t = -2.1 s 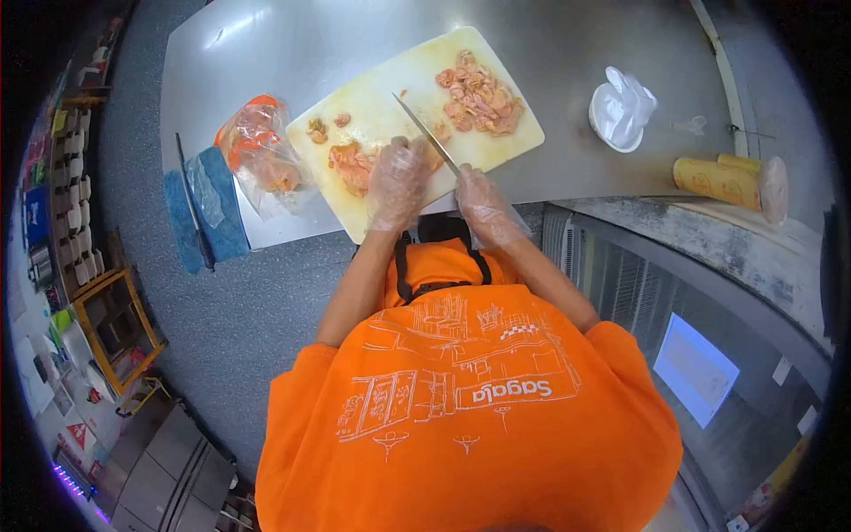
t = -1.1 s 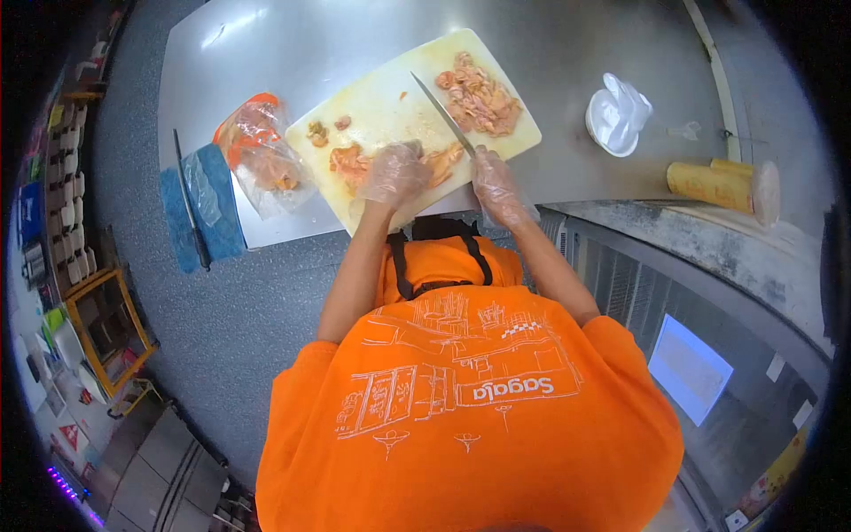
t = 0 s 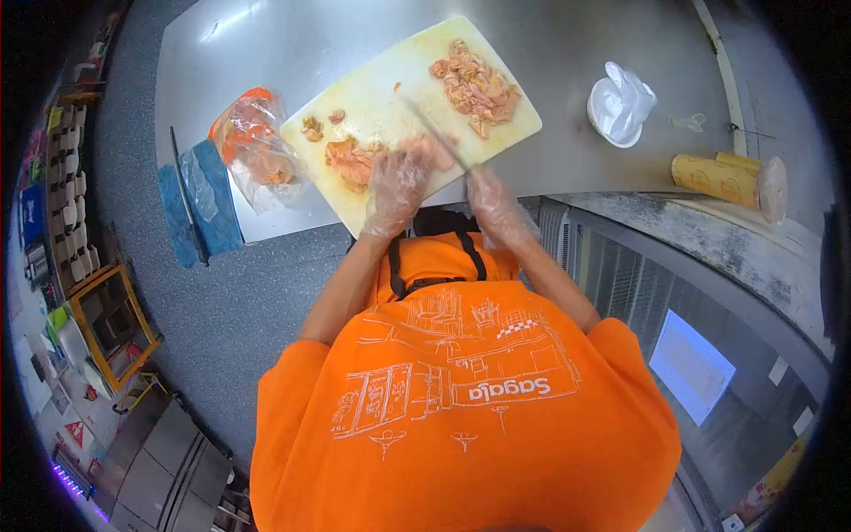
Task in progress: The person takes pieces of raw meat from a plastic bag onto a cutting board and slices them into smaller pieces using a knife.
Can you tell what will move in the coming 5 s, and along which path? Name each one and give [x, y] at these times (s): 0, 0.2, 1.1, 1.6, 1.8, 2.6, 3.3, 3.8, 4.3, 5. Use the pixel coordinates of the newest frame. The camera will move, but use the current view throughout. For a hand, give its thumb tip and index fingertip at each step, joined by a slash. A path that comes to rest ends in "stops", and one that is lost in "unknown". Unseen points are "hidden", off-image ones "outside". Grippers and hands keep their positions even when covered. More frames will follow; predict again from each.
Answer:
kitchen knife: [447, 146] [456, 128] [411, 70] [451, 139] [447, 138] [480, 127] [455, 137] [453, 135] [446, 139] [411, 80]
strip of raw meat: [428, 150] [436, 134] [416, 140] [428, 140] [422, 139] [431, 140] [434, 139] [426, 135] [425, 138] [416, 138]
left hand: [419, 178]/[426, 155] [424, 167]/[432, 145] [416, 158]/[411, 142] [431, 164]/[426, 155] [436, 159]/[428, 156] [426, 157]/[423, 142] [430, 143]/[421, 139] [424, 128]/[410, 134] [413, 145]/[406, 139] [405, 145]/[402, 134]
right hand: [474, 176]/[476, 176] [477, 160]/[480, 160] [436, 93]/[430, 86] [472, 174]/[475, 175] [469, 176]/[471, 175] [493, 168]/[499, 169] [472, 172]/[477, 173] [468, 171]/[472, 171] [466, 173]/[472, 176] [429, 107]/[437, 107]

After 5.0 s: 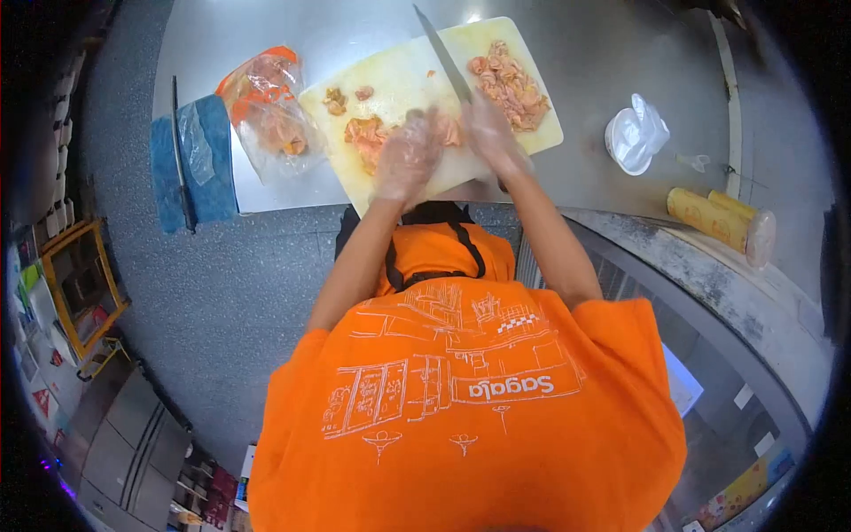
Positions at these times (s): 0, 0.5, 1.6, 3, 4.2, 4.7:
kitchen knife: [452, 72] [491, 134] [443, 65] [489, 133] [512, 132] [485, 145]
strip of raw meat: [447, 132] [466, 135] hidden [468, 114] [481, 136] [469, 134]
left hand: [434, 136]/[432, 124] [460, 126]/[453, 123] [456, 154]/[455, 141] [468, 125]/[447, 121] [463, 163]/[464, 154] [465, 156]/[461, 151]
right hand: [465, 103]/[471, 104] [501, 171]/[504, 174] [454, 91]/[457, 86] [502, 168]/[504, 171] [516, 169]/[514, 169] [498, 181]/[495, 177]

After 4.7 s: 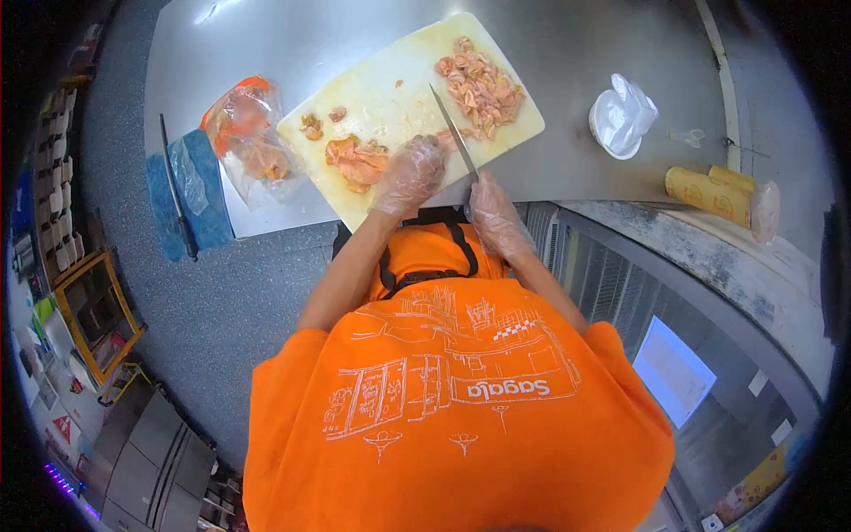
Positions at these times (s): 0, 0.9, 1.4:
kitchen knife: [461, 148] [475, 139] [533, 91]
strip of raw meat: [443, 140] [446, 155] [460, 123]
left hand: [441, 162]/[437, 157] [443, 156]/[434, 147] [466, 131]/[462, 111]
right hand: [477, 183]/[476, 179] [498, 173]/[502, 173] [529, 141]/[537, 125]

